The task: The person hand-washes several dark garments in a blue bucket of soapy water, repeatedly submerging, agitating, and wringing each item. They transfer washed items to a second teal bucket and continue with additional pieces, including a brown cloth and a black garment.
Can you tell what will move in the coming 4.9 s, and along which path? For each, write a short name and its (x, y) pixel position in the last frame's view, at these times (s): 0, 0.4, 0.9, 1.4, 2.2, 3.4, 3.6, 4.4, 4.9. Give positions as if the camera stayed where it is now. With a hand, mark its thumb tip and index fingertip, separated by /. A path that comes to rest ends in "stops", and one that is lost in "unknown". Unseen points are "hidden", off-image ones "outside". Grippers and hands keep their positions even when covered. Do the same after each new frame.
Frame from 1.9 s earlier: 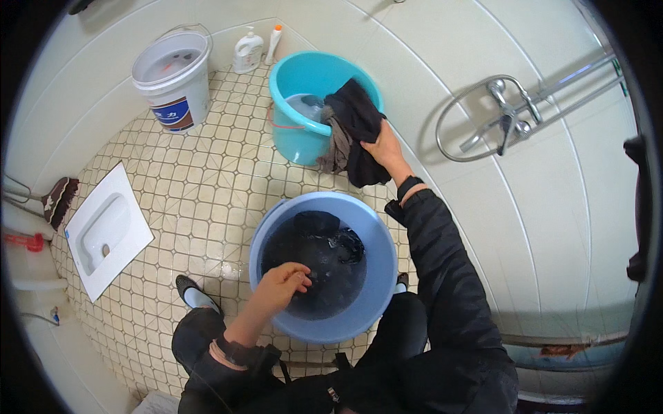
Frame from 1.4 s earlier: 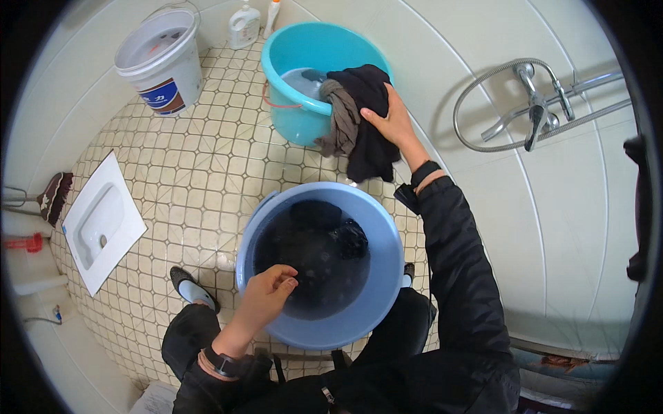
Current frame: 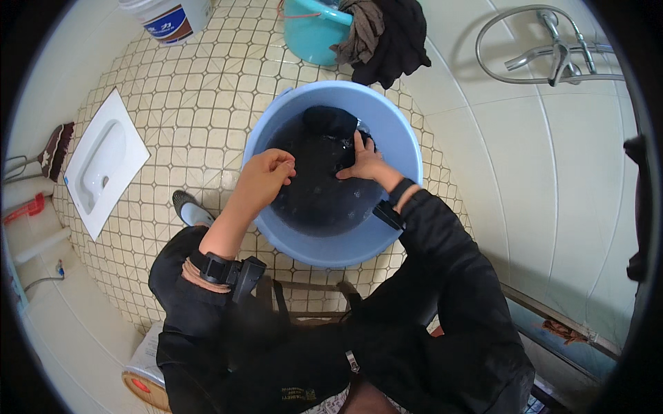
black trousers: (337, 135) (329, 154) (412, 141) (370, 131) (324, 161) (513, 193) (550, 225) (469, 203) (502, 144)
left hand: (291, 163)/(293, 163) (293, 162)/(295, 162) (307, 177)/(296, 154) (309, 175)/(299, 148) (298, 215)/(309, 198) unknown
right hand: (342, 171)/(361, 136) (327, 169)/(339, 162) (533, 116)/(514, 95) (433, 165)/(430, 155) (350, 138)/(349, 118) unknown

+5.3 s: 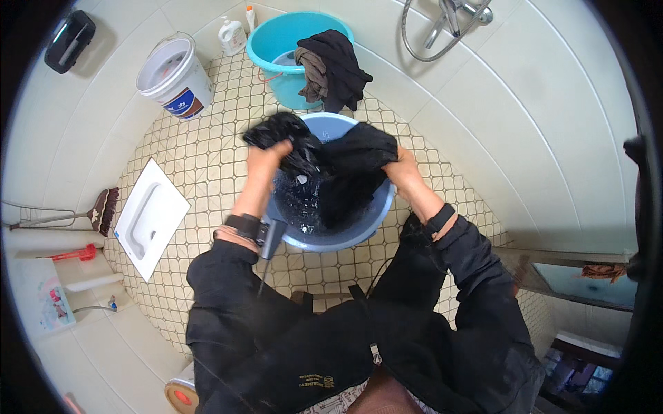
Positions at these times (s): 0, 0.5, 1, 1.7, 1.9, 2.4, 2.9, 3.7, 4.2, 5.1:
black trousers: (337, 160) (326, 186) (323, 183) (333, 161) (296, 158) (317, 182) (338, 194) (341, 213) (319, 174) (318, 177)
left hand: (292, 144)/(284, 138) (318, 211)/(311, 187) (315, 203)/(310, 187) (350, 223)/(314, 138) (337, 197)/(325, 158) (324, 218)/(347, 191) (362, 202)/(341, 183) (317, 213)/(308, 196) (293, 180)/(288, 172) (293, 192)/(291, 179)
right hand: (373, 163)/(372, 149) (327, 199)/(328, 192) (326, 196)/(329, 191) (327, 170)/(322, 140) (302, 174)/(299, 148) (314, 170)/(291, 141) (317, 170)/(329, 152) (334, 206)/(327, 191) (347, 150)/(333, 134) (336, 215)/(326, 196)

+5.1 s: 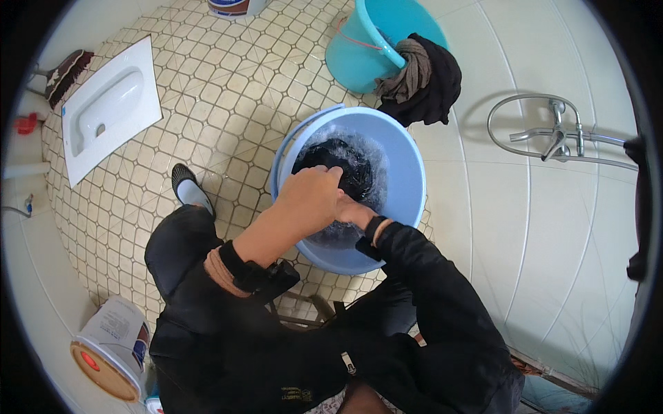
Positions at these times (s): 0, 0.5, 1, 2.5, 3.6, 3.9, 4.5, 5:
black trousers: (342, 176) (323, 176) (403, 198) (383, 209) (389, 207) (365, 220) (338, 215) (351, 179)
left hand: (334, 193)/(336, 176) (336, 187)/(336, 175) (360, 200)/(368, 147) (395, 247)/(400, 222) (394, 238)/(394, 219) (396, 229)/(376, 207) (390, 241)/(354, 207) (364, 200)/(350, 181)
right hand: (323, 214)/(323, 189) (329, 209)/(329, 185) (459, 212)/(463, 192) (381, 168)/(384, 152) (399, 162)/(405, 156) (369, 168)/(375, 154) (349, 184)/(359, 170) (394, 219)/(394, 208)

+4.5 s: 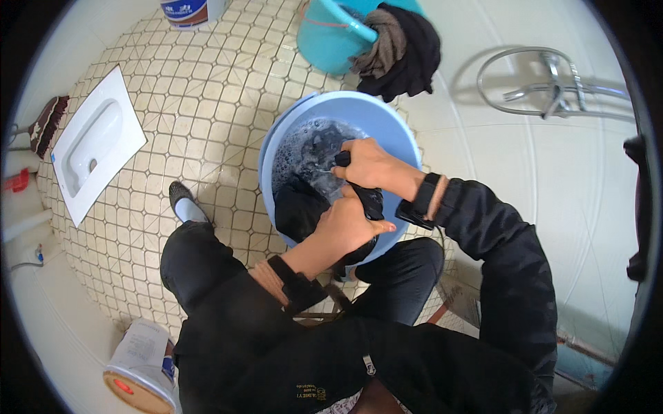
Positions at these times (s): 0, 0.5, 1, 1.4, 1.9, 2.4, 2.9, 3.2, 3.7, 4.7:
black trousers: (331, 207) (333, 172) (371, 212) (358, 214) (340, 225) (321, 233) (318, 228) (325, 231) (320, 243) (439, 238)
left hand: (387, 227)/(347, 195) (351, 190)/(335, 172) (393, 272)/(365, 225) (362, 295)/(378, 266) (338, 223)/(335, 203) (311, 250)/(304, 229) (292, 267)/(282, 246) (305, 242)/(291, 225) (303, 206)/(294, 201) (500, 271)/(489, 234)
right hand: (337, 174)/(346, 156) (389, 203)/(390, 189) (382, 228)/(350, 227) (364, 196)/(357, 189) (365, 208)/(361, 198) (374, 198)/(355, 197) (444, 181)/(367, 159) (429, 195)/(380, 164) (363, 201)/(373, 193) (385, 208)/(364, 212)

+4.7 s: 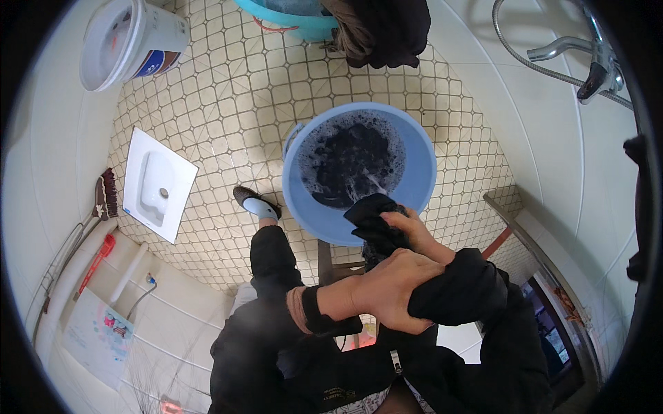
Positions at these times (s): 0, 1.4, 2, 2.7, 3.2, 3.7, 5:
black trousers: (414, 259) (396, 71) (371, 19) (370, 16) (369, 33) (372, 24) (372, 24)
left hand: (422, 321)/(436, 283) (291, 106)/(306, 95) (277, 162)/(278, 156) (300, 146)/(296, 132) (269, 171)/(269, 160) (268, 190)/(266, 179) unknown
right hand: (383, 218)/(373, 212) (417, 125)/(426, 56) (373, 37)/outside (378, 22)/outside (354, 2)/outside (410, 74)/(425, 48) unknown

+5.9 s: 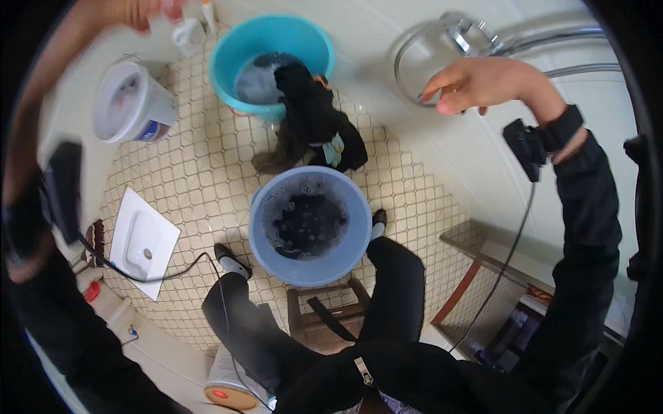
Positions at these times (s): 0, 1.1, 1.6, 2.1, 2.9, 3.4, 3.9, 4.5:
left hand: outside (250, 278)/(246, 259) (224, 239)/(218, 228) (234, 244)/(227, 231) (247, 234)/(245, 221) (243, 232)/(241, 223) (275, 239)/(273, 228) (269, 241)/(265, 227)
right hand: (440, 110)/(432, 96) (368, 180)/(377, 161) (326, 163)/(338, 130) (334, 170)/(334, 149) (375, 124)/(363, 132) (363, 193)/(362, 193) (350, 197)/(347, 193) (333, 167)/(355, 137)

